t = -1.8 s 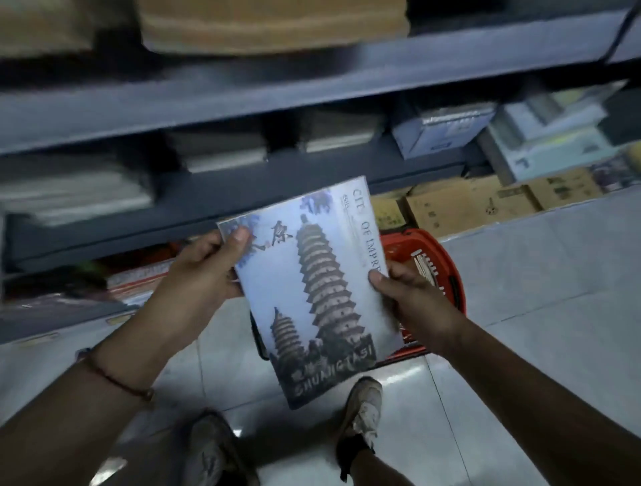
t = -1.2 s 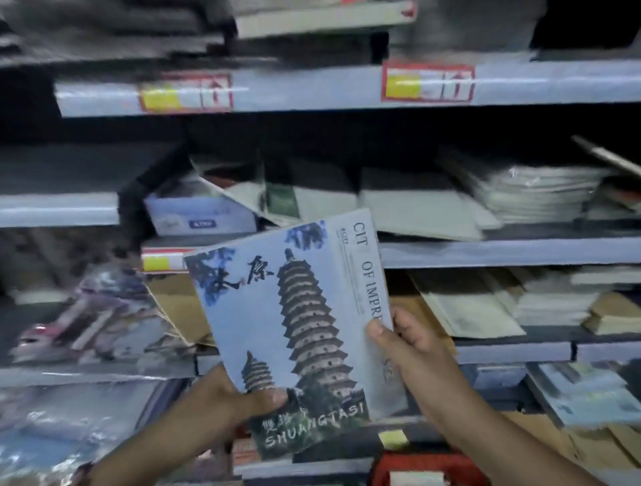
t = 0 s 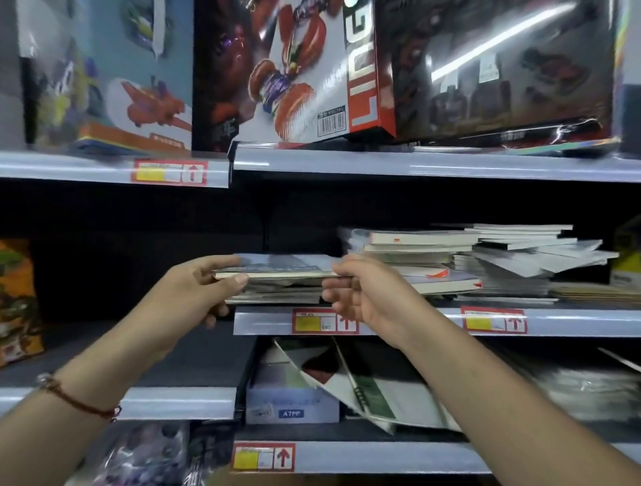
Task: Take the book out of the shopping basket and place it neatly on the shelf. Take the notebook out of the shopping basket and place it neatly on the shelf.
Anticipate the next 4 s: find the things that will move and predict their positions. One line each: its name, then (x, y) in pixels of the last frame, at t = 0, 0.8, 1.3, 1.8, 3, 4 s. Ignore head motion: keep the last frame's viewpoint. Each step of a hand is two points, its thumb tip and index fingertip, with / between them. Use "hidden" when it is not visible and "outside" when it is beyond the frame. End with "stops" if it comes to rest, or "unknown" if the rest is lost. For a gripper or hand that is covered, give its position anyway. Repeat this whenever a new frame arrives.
left hand: (247, 275)/(245, 259) outside unknown
right hand: (332, 271)/(333, 265) outside unknown

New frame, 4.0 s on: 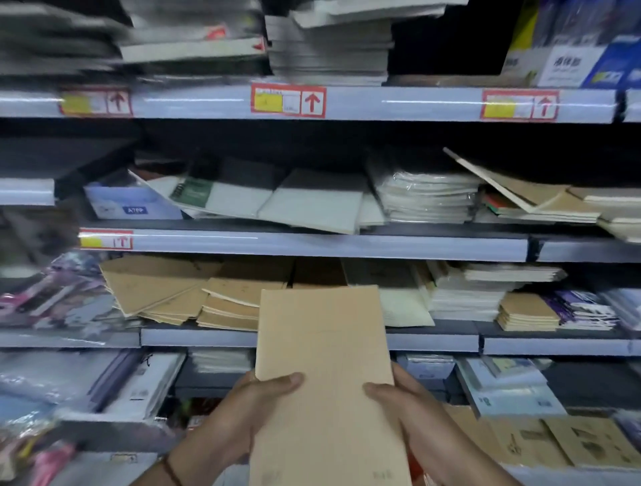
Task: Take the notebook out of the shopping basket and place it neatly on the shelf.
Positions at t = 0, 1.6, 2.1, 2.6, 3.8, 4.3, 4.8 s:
thick plain tan notebook: (325, 391) (350, 265) (389, 268) outside outside stops
left hand: (308, 388)/(312, 377) (316, 278)/(316, 264) (221, 221)/(220, 210) outside (560, 325)/(558, 315) unknown
right hand: (365, 394)/(356, 371) (389, 281)/(379, 245) (461, 277)/(449, 225) outside (633, 291)/(612, 282) unknown

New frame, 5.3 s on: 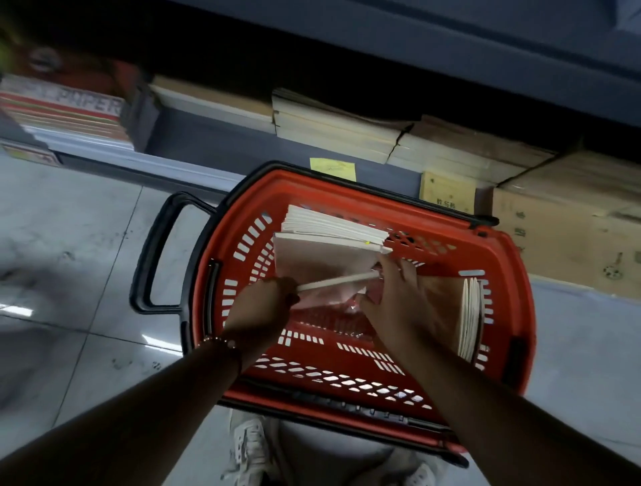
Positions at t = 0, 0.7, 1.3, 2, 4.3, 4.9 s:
thick tan notebook with yellow ribbon: (325, 257) (325, 257) (325, 257) (325, 257) (325, 257) (334, 275)

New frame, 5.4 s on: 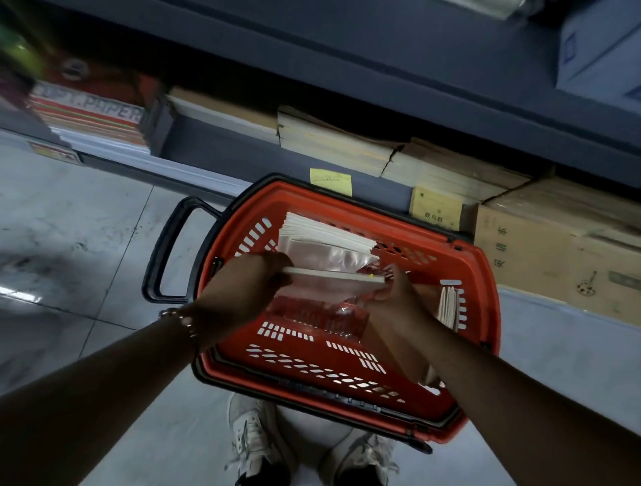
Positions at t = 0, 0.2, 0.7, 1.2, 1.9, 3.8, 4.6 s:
thick tan notebook with yellow ribbon: (330, 285) (334, 265) hidden hidden hidden hidden hidden
thin brown notebook with Chinese title: (403, 348) (403, 348) (403, 348) (403, 348) (403, 348) (403, 348) (427, 320)
left hand: (290, 272)/(297, 273) (276, 238)/(274, 236) unknown
right hand: (353, 305)/(385, 262) (365, 300)/(369, 274) unknown

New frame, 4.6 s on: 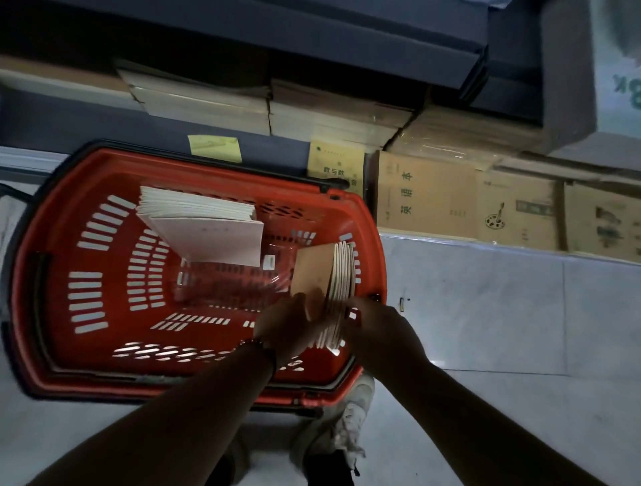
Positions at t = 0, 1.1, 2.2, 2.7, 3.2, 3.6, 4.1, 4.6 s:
thin brown notebook with Chinese title: (314, 281) (295, 242) hidden hidden hidden hidden hidden hidden
left hand: (336, 308)/(323, 316) (254, 238)/(239, 197) unknown
right hand: (334, 305)/(335, 312) (320, 261)/(317, 255) unknown

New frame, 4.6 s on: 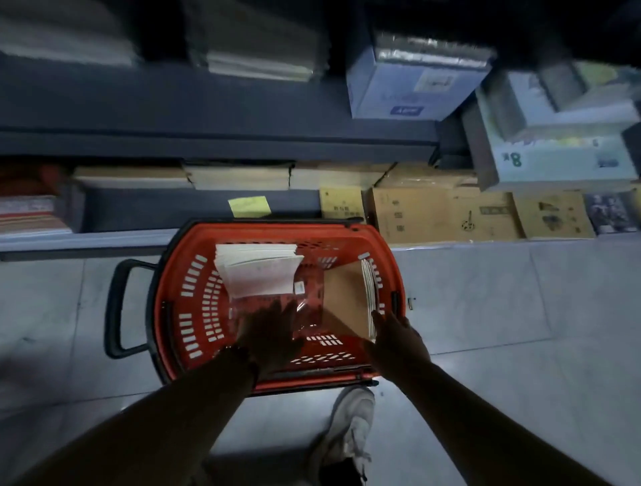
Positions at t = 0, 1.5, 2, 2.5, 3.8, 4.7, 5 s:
thin brown notebook with Chinese title: (346, 298) (276, 291) (143, 146) hidden outside hidden hidden
left hand: (305, 332)/(298, 298) (198, 222)/(212, 223) unknown
right hand: (359, 336)/(369, 308) (320, 288)/(322, 274) unknown

